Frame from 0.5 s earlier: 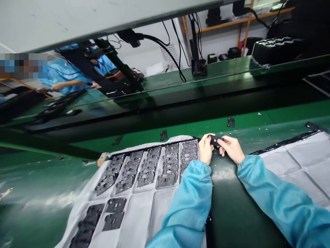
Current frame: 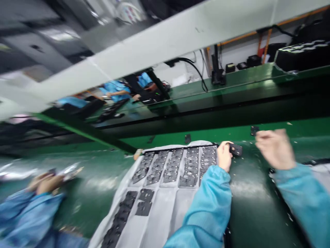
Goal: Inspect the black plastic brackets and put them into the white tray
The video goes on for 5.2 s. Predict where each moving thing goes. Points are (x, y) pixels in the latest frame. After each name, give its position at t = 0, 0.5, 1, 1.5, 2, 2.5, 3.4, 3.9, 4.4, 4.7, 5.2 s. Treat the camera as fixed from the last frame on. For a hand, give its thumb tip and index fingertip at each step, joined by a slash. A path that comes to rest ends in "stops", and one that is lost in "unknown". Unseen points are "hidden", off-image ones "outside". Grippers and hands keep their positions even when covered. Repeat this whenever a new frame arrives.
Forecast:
black plastic bracket: (235, 149) (235, 148) (240, 144) (240, 143) (236, 148) (238, 149) (241, 151) (243, 147) (244, 144) (231, 154) (214, 177)
left hand: (228, 144)/(232, 144) (230, 144)/(233, 143) (235, 149)/(234, 141) (234, 144)/(232, 139) (230, 142)/(230, 143) (238, 148)/(234, 143) unknown
right hand: (256, 137)/(251, 138) (252, 139)/(249, 137) (246, 143)/(245, 143) (246, 142)/(244, 144) (242, 146)/(242, 149) (243, 146)/(244, 149) (244, 148)/(244, 149) unknown

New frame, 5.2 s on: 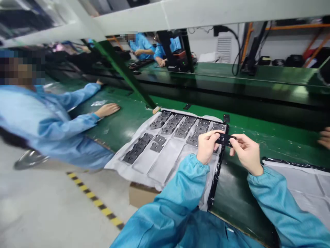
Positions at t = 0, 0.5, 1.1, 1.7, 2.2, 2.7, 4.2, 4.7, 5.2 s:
black plastic bracket: (225, 140) (204, 159) (152, 149) (152, 151) stops
black plastic bracket: (226, 118) (226, 118) (226, 118) (226, 118) (225, 120) (223, 121) (236, 132) (243, 134) (250, 135)
left hand: (219, 133)/(224, 133) (198, 154)/(203, 153) (148, 146)/(153, 143) (222, 122)/(223, 118) (243, 123)/(244, 114) (233, 124)/(231, 124) (241, 132)/(236, 134) unknown
right hand: (232, 141)/(231, 139) (211, 156)/(208, 155) (222, 143)/(221, 143) (248, 132)/(246, 131) (275, 127)/(271, 126) (240, 142)/(238, 144) (244, 130)/(244, 132) unknown

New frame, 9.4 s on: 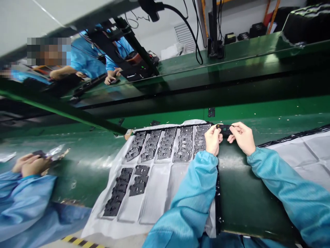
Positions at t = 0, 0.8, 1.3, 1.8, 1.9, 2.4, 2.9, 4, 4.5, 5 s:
black plastic bracket: (224, 130) (227, 132) (226, 132) (217, 133) (185, 148) (130, 197) (134, 191) stops
black plastic bracket: (211, 112) (211, 112) (211, 112) (211, 112) (211, 112) (211, 112) (211, 112) hidden (224, 135) (224, 138)
left hand: (221, 129)/(221, 127) (221, 126)/(222, 126) (220, 126)/(221, 125) (204, 132)/(207, 129) (180, 145)/(183, 139) (134, 193)/(136, 187) (133, 187)/(131, 181) (241, 106)/(238, 103) (236, 135)/(235, 131) (235, 132)/(233, 128)
right hand: (230, 127)/(231, 128) (232, 128)/(233, 129) (230, 129)/(231, 129) (226, 132)/(224, 131) (224, 134)/(221, 133) (221, 141)/(221, 140) (222, 142)/(221, 144) (240, 124)/(242, 121) (230, 130)/(232, 128) (229, 129)/(232, 130)

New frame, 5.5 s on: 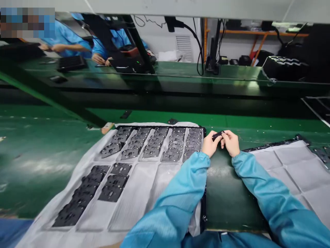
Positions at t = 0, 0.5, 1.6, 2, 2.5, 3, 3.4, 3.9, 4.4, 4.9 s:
left hand: (221, 136)/(219, 138) (222, 138)/(220, 139) (223, 139)/(220, 141) (215, 131)/(216, 132) (211, 132)/(213, 133) (212, 132)/(214, 132) (213, 131)/(213, 131) (215, 135)/(215, 128) (215, 132)/(215, 128) (215, 132)/(216, 129)

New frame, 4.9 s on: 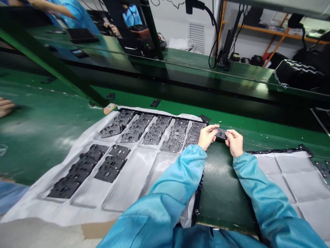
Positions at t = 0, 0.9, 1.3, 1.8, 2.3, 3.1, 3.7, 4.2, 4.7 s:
black plastic bracket: (221, 134) (159, 129) (94, 179) (99, 181) stops
black plastic bracket: (205, 119) (205, 119) (205, 119) (220, 121) (232, 122) (223, 132) stops
left hand: (219, 129)/(220, 127) (159, 123)/(161, 119) (86, 177)/(81, 170) (220, 122)/(216, 114) (236, 122)/(230, 116) (224, 130)/(216, 126) (226, 133)/(223, 135) (228, 136)/(225, 140) (226, 135)/(225, 138)
right hand: (227, 132)/(226, 133) (232, 128)/(227, 131) (229, 129)/(224, 131) (228, 131)/(225, 132) (237, 128)/(235, 128) (226, 131)/(225, 130) (228, 130)/(225, 130) (227, 131)/(227, 134) (229, 131)/(229, 132)

